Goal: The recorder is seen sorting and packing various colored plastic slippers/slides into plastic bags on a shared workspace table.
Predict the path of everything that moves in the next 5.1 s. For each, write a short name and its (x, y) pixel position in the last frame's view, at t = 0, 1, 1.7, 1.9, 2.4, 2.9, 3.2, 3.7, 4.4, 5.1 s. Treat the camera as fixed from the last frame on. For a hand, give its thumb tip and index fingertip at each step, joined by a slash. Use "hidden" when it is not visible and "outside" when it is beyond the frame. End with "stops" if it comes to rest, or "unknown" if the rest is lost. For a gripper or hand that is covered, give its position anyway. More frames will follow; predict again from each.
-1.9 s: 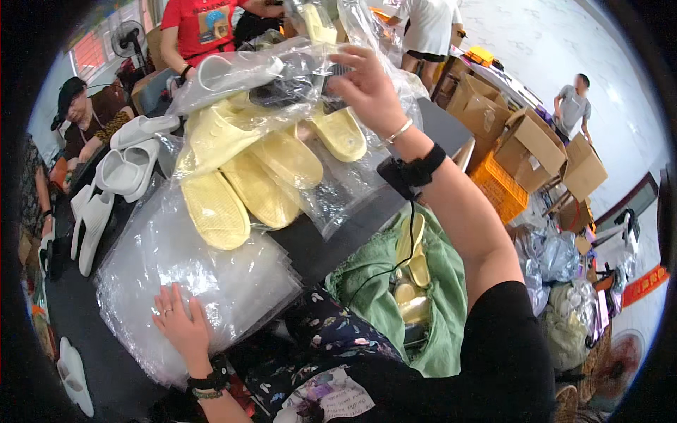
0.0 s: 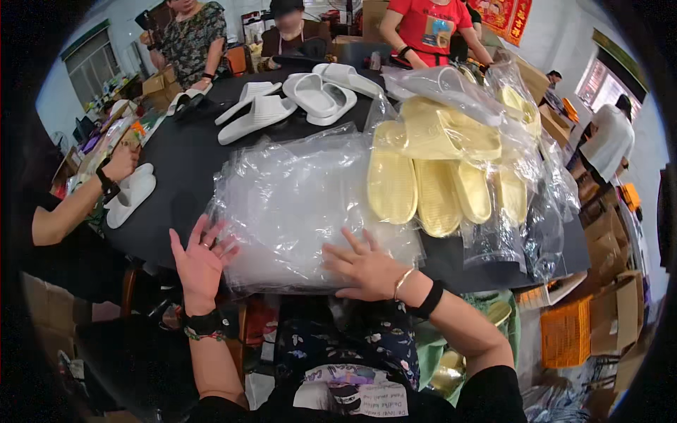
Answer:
left hand: (174, 229)/(207, 216) (206, 252)/(209, 256) (224, 184)/(212, 172) (261, 155)/(244, 161) (231, 152)/(232, 163) (224, 198)/(207, 194) (225, 208)/(207, 190) (234, 158)/(219, 147) (289, 258)/(288, 222) (313, 282)/(312, 244)
right hand: (343, 287)/(334, 264) (379, 212)/(375, 166) (412, 172)/(415, 153) (378, 194)/(383, 152) (354, 239)/(345, 180) (356, 244)/(343, 175) (362, 258)/(351, 193) (351, 221)/(341, 160) (351, 245)/(348, 187) (366, 180)/(364, 139)

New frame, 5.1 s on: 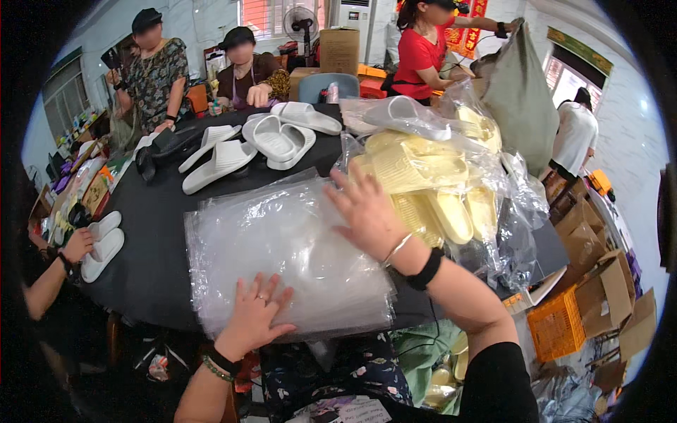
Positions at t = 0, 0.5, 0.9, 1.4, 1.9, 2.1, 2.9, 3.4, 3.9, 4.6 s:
pair of white slides: (402, 114) (411, 112) (397, 83) (278, 284) (297, 302) (300, 302) (273, 255) (278, 250) (272, 242) (274, 240)
clear plastic bag: (391, 114) (398, 113) (381, 89) (285, 269) (301, 294) (304, 295) (266, 255) (266, 251) (264, 248) (273, 238)
left hand: (293, 329)/(288, 292) (291, 330)/(287, 291) (283, 314)/(272, 272) (204, 270)/(236, 258) (249, 283)/(258, 274) (249, 283)/(257, 275) (250, 298)/(268, 289) (253, 300)/(265, 291) (334, 312)/(336, 296) (315, 290)/(306, 260)
right hand: (334, 226)/(329, 185) (449, 143)/(441, 127) (462, 98)/(451, 72) (352, 166)/(339, 167) (376, 304)/(373, 264) (372, 323)/(368, 276) (353, 193)/(359, 171) (339, 216)/(339, 198) (332, 230)/(315, 180) (363, 236)/(344, 194)

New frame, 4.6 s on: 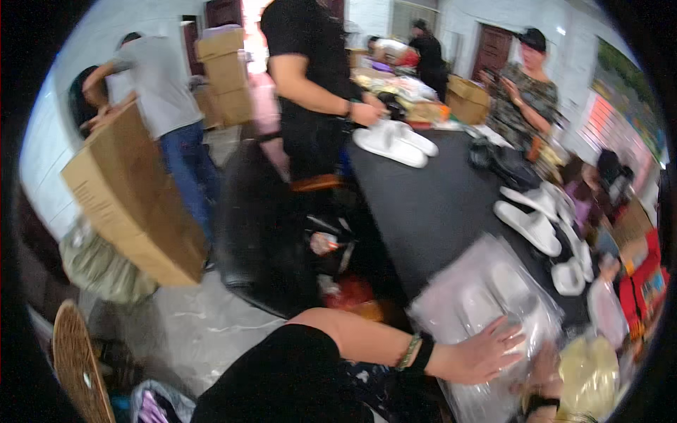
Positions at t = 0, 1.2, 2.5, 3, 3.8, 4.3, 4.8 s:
pair of white slides: (497, 312) (502, 320) (455, 246) (536, 273) (468, 228) (468, 198) (468, 198)
clear plastic bag: (493, 307) (498, 304) (484, 334) (465, 337) (478, 331) (491, 329) (496, 337)
left hand: (492, 374)/(515, 355) (478, 290)/(495, 286) (463, 241)/(462, 238) (523, 251)/(524, 245) (465, 212)/(462, 210) (490, 295)/(504, 272) (459, 359)/(481, 340)
right hand: (518, 377)/(546, 341) (513, 373)/(538, 335) (514, 392)/(545, 350) (506, 384)/(532, 338) (500, 393)/(536, 347) (501, 391)/(534, 345) (549, 392)/(575, 351)

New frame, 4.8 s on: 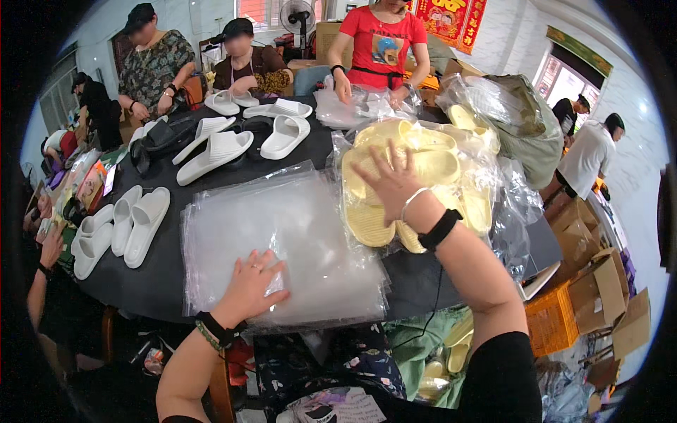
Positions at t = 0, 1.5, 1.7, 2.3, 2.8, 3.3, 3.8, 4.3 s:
pair of yellow slides: (402, 159) (256, 240) (267, 230) (280, 243) (281, 243) (279, 241) (279, 241) (275, 236)
clear plastic bag: (397, 157) (252, 230) (256, 230) (265, 244) stops
left hand: (286, 296)/(280, 265) (221, 259)/(200, 252) (253, 285)/(244, 267) (212, 203)/(193, 198) (235, 185)/(231, 198) (194, 205)/(202, 202) (232, 209)/(233, 184) (207, 254)/(212, 216)
right hand: (386, 208)/(358, 166) (334, 206)/(326, 180) (327, 167)/(322, 143) (355, 257)/(326, 194) (358, 260)/(329, 199) (354, 261)/(327, 199) (354, 263)/(325, 203) (347, 264)/(320, 200)

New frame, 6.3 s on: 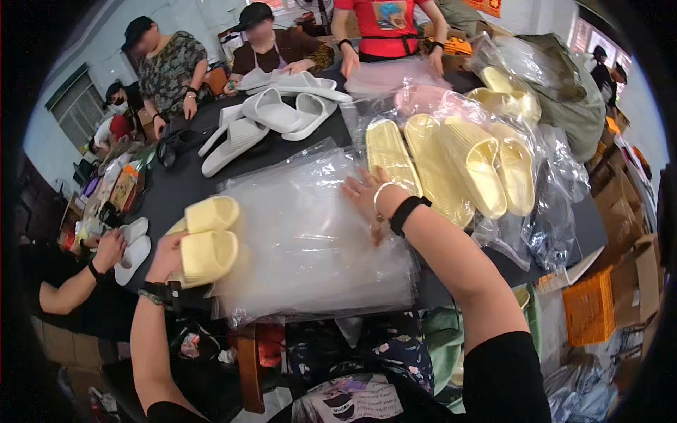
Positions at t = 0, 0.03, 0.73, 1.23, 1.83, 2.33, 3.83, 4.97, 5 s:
pair of yellow slides: (206, 241) (193, 242) (315, 214) (242, 218) (171, 196) stops
pair of yellow slides: (490, 167) (490, 167) (490, 167) (490, 167) (490, 167) (490, 167) (286, 227) (314, 228) (314, 228)
clear plastic bag: (493, 181) (493, 181) (493, 181) (493, 181) (493, 181) (493, 181) (267, 225) (293, 231) (293, 231)
left hand: (192, 243)/(196, 236) (180, 245)/(184, 239) (310, 208)/(306, 205) (230, 214)/(229, 215) (216, 198)/(209, 177) (311, 278)/(307, 242) (168, 235)/(188, 231) (259, 242)/(265, 206) (255, 245)/(259, 206)
right hand: (378, 242)/(343, 184) (378, 243)/(341, 185) (345, 265)/(350, 224) (350, 261)/(354, 218) (350, 263)/(355, 220) (456, 209)/(438, 153) (327, 213)/(333, 183) (374, 246)/(350, 180) (375, 247)/(351, 181)

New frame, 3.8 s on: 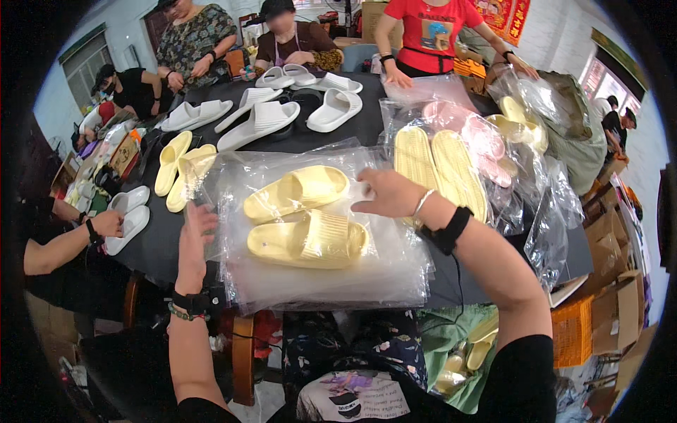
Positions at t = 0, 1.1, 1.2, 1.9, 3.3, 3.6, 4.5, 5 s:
pair of yellow slides: (305, 217) (328, 221) (328, 221) (322, 224) (326, 226) (334, 227) (189, 219) (285, 195)
clear plastic bag: (288, 211) (308, 221) (308, 221) (301, 224) (311, 225) (314, 226) (317, 227) (305, 260)
left hand: (184, 205)/(201, 205) (275, 228)/(286, 192) (270, 230)/(280, 192) (244, 279)/(257, 253) (312, 227)/(316, 213) (319, 229)/(320, 208) (179, 217)/(174, 210) (283, 190)/(274, 182)
right hand: (356, 208)/(362, 181) (389, 247)/(373, 181) (389, 248)/(374, 182) (391, 251)/(369, 184) (395, 255)/(374, 189) (393, 254)/(375, 187) (396, 256)/(379, 189) (363, 273)/(375, 218)

